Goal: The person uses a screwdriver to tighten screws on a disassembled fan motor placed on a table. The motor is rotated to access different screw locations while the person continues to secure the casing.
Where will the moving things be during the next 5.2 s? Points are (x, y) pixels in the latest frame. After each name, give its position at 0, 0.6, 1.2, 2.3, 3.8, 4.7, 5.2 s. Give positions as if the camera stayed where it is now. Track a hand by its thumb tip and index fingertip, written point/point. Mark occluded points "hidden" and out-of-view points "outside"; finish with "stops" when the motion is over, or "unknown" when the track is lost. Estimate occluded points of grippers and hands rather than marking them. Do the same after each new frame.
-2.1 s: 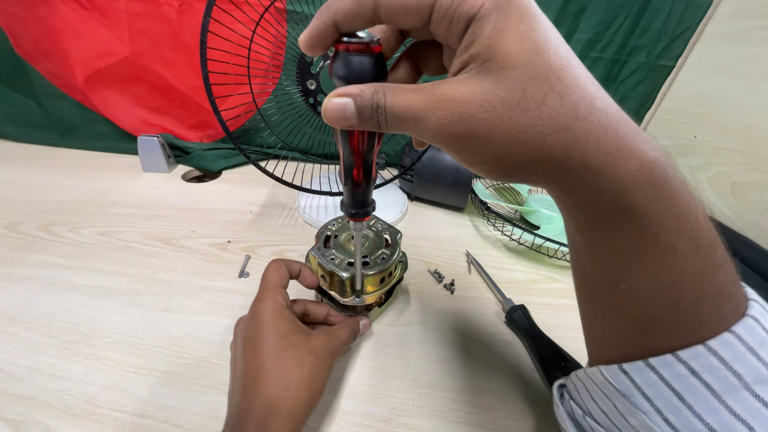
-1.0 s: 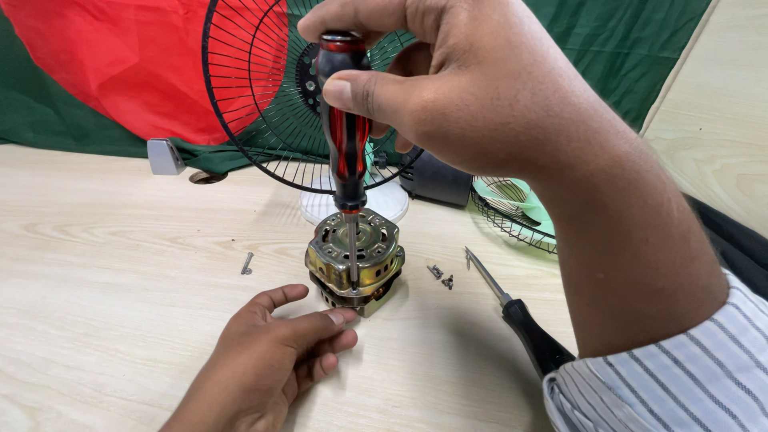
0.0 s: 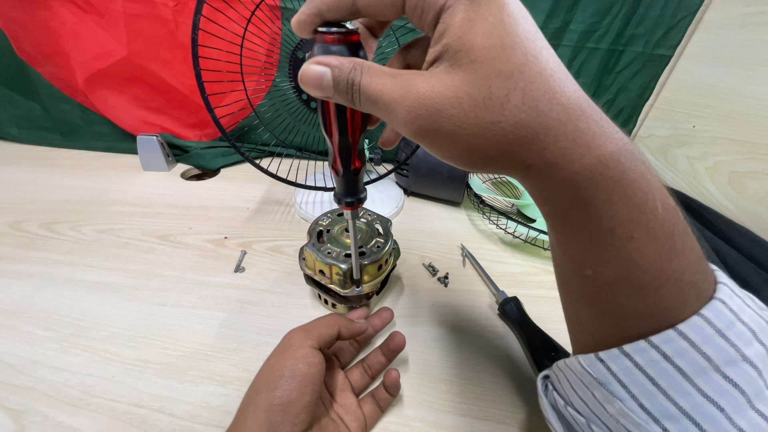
red and black screwdriver: (346, 154) (304, 147) (313, 148) (318, 146) (319, 143) (310, 139) (307, 139)
left hand: (352, 321)/(367, 313) (306, 291)/(329, 302) (312, 280)/(331, 300) (319, 284)/(333, 308) (324, 299)/(320, 305) (329, 295)/(325, 305) (328, 294)/(326, 304)
right hand: (311, 85)/(314, 27) (296, 103)/(282, 40) (308, 90)/(289, 25) (303, 75)/(270, 15) (303, 71)/(278, 12) (291, 32)/(261, 20) (298, 37)/(262, 13)

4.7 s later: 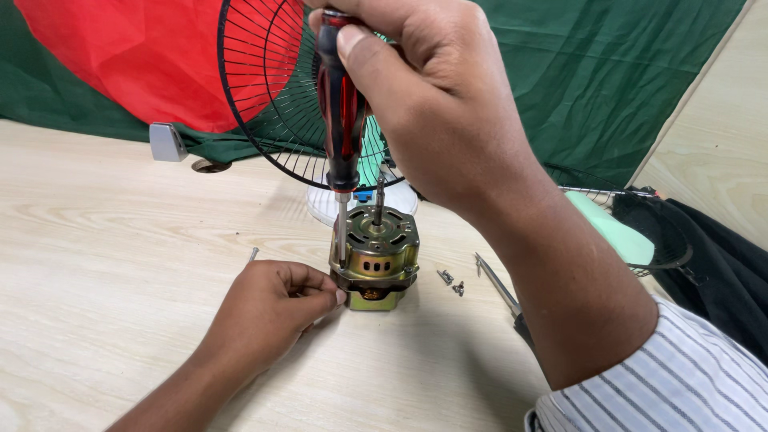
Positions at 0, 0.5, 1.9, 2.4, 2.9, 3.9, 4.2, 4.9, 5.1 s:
red and black screwdriver: (343, 139) (340, 139) (442, 67) (494, 236) (473, 272) (472, 265) (473, 265) (483, 262) (476, 261)
brass-colored fan motor: (376, 257) (374, 257) (374, 253) (383, 259) (377, 257) (391, 258) stops
left hand: (343, 295)/(339, 304) (342, 294)/(339, 303) (314, 304)/(313, 239) (332, 299)/(336, 246) (318, 291)/(323, 236) (238, 247)/(224, 242) (258, 260)/(238, 261) (247, 261)/(233, 269) (239, 257)/(226, 265)
right hand: (335, 35)/(306, 22) (341, 40)/(307, 15) outside (502, 218)/(475, 217) (434, 273)/(443, 266) (429, 271)/(433, 259) (435, 269)/(436, 259) (442, 277)/(447, 262) (435, 281)/(438, 267)

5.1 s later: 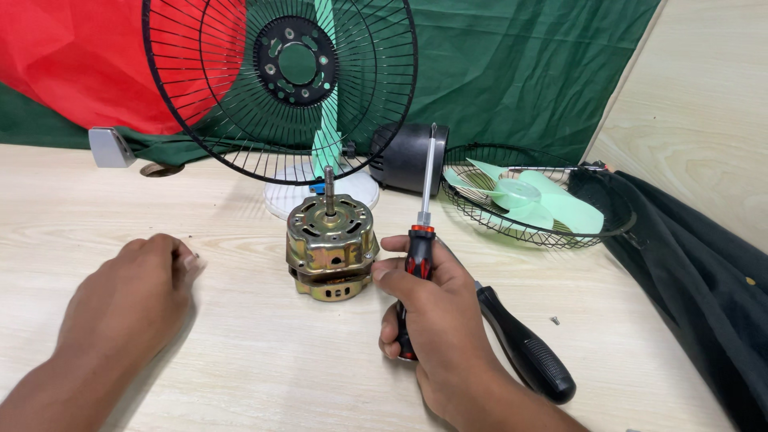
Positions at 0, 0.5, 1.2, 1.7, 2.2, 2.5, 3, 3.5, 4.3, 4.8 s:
red and black screwdriver: (419, 246) (364, 268) (377, 266) (377, 261) (378, 260) (375, 257) (407, 243) (413, 229) (409, 230) (406, 235)
long silver bolt: hidden hidden (309, 293) (309, 286) (312, 286) (312, 290) (345, 269) (350, 249) (345, 270) (343, 266)
left hand: (181, 260)/(169, 269) (284, 299)/(290, 277) (172, 287)/(160, 289) (243, 278)/(242, 266) (287, 290)/(300, 277) (293, 297)/(300, 287) (305, 311)/(317, 295) (309, 318)/(323, 303) (307, 319)/(320, 302) (305, 314)/(310, 286)
right hand: (378, 268)/(384, 255) (318, 300)/(315, 307) (331, 295)/(330, 307) (328, 291)/(331, 302) (329, 287)/(332, 300) (325, 292)/(331, 304) (361, 262)/(366, 279) (361, 254)/(369, 269) (352, 262)/(372, 274) (349, 255)/(362, 264)

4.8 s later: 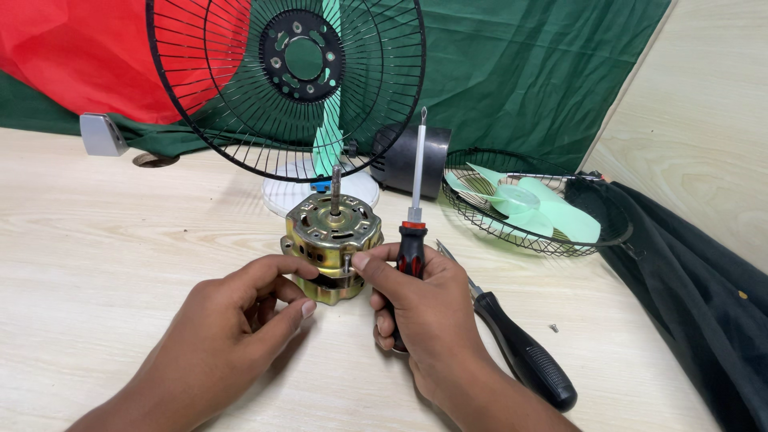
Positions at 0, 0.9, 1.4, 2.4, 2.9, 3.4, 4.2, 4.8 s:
red and black screwdriver: (413, 234) (392, 233) (394, 234) (358, 257) (413, 208) (474, 257) (480, 285) (482, 282)
long silver bolt: (347, 264) (345, 260) (343, 266) (341, 274) stops
left hand: (307, 312)/(312, 283) (335, 318)/(344, 272) (324, 303)/(332, 273) (324, 309)/(334, 280) (323, 309)/(332, 282) (312, 301)/(321, 271) (314, 304)/(321, 279) (316, 301)/(317, 277)
right hand: (355, 253)/(367, 263) (347, 273)/(347, 268) (354, 275)/(350, 270) (376, 298)/(363, 263) (406, 262)/(406, 226) (509, 278)/(530, 252) (513, 283)/(537, 272) (518, 277)/(541, 267)

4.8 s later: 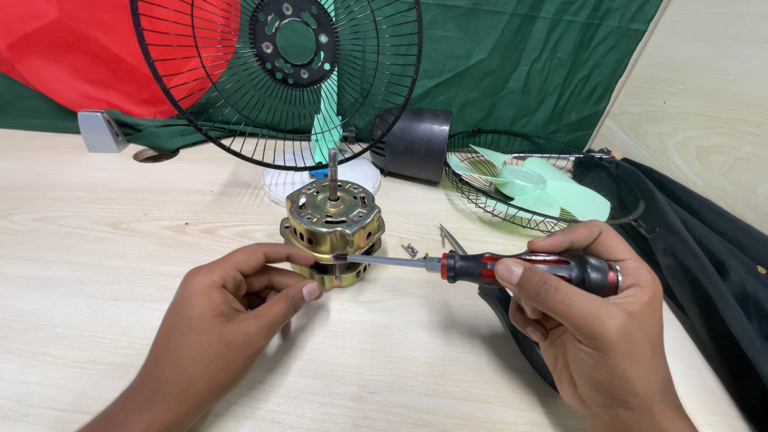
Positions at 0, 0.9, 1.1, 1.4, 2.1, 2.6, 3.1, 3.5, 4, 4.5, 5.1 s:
red and black screwdriver: (480, 269) (505, 237) (501, 238) (494, 246) (479, 255) (463, 258) (455, 265) (406, 101) (332, 52) (354, 54) (324, 67)
long silver bolt: (337, 269) (337, 269) (337, 269) (329, 271) (315, 266) hidden hidden hidden hidden hidden hidden
left hand: (312, 293)/(314, 269) (320, 294)/(320, 288) (321, 306)/(325, 298) (316, 301)/(319, 292) (307, 300)/(312, 291) (302, 283)/(300, 279) (299, 287)/(298, 284) (292, 287)/(288, 283) (294, 282)/(290, 280) (291, 293)/(286, 286) (292, 295)/(280, 288)
right hand: (518, 262)/(541, 251) (570, 235)/(572, 240) (565, 239)/(568, 245) (553, 247)/(559, 244) (537, 254)/(547, 242) (521, 258)/(538, 239) (523, 247)/(530, 240) (465, 52)/(485, 12) outside outside outside

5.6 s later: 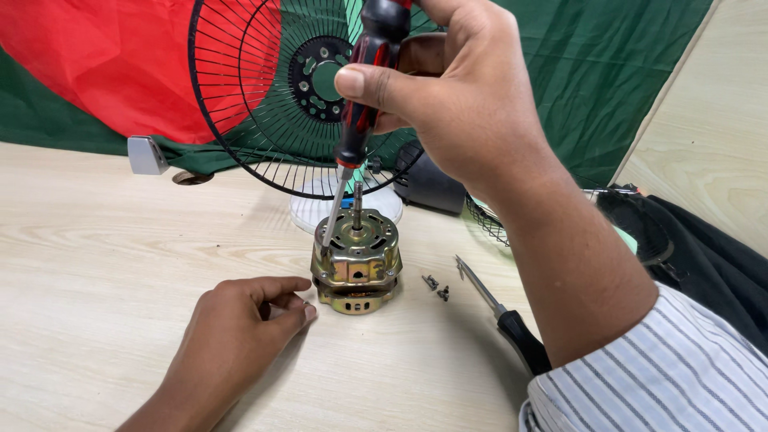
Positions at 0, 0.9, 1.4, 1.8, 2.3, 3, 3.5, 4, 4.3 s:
red and black screwdriver: (359, 122) (324, 144) (318, 147) (321, 151) (325, 152) stops
small silver nut: (306, 304) (311, 302) (314, 301) (294, 298) hidden hidden (331, 347) hidden hidden
left hand: (310, 311)/(306, 299) (323, 308)/(308, 305) (320, 308)/(309, 303) (300, 309)/(299, 305) (288, 291)/(296, 303) (300, 296)/(284, 297) (310, 314)/(295, 307) (384, 388)/(372, 346) (394, 391)/(389, 387)
right hand: (347, 79)/(363, 19) (302, 117)/outside (291, 127)/outside (296, 129)/(292, 2) stops

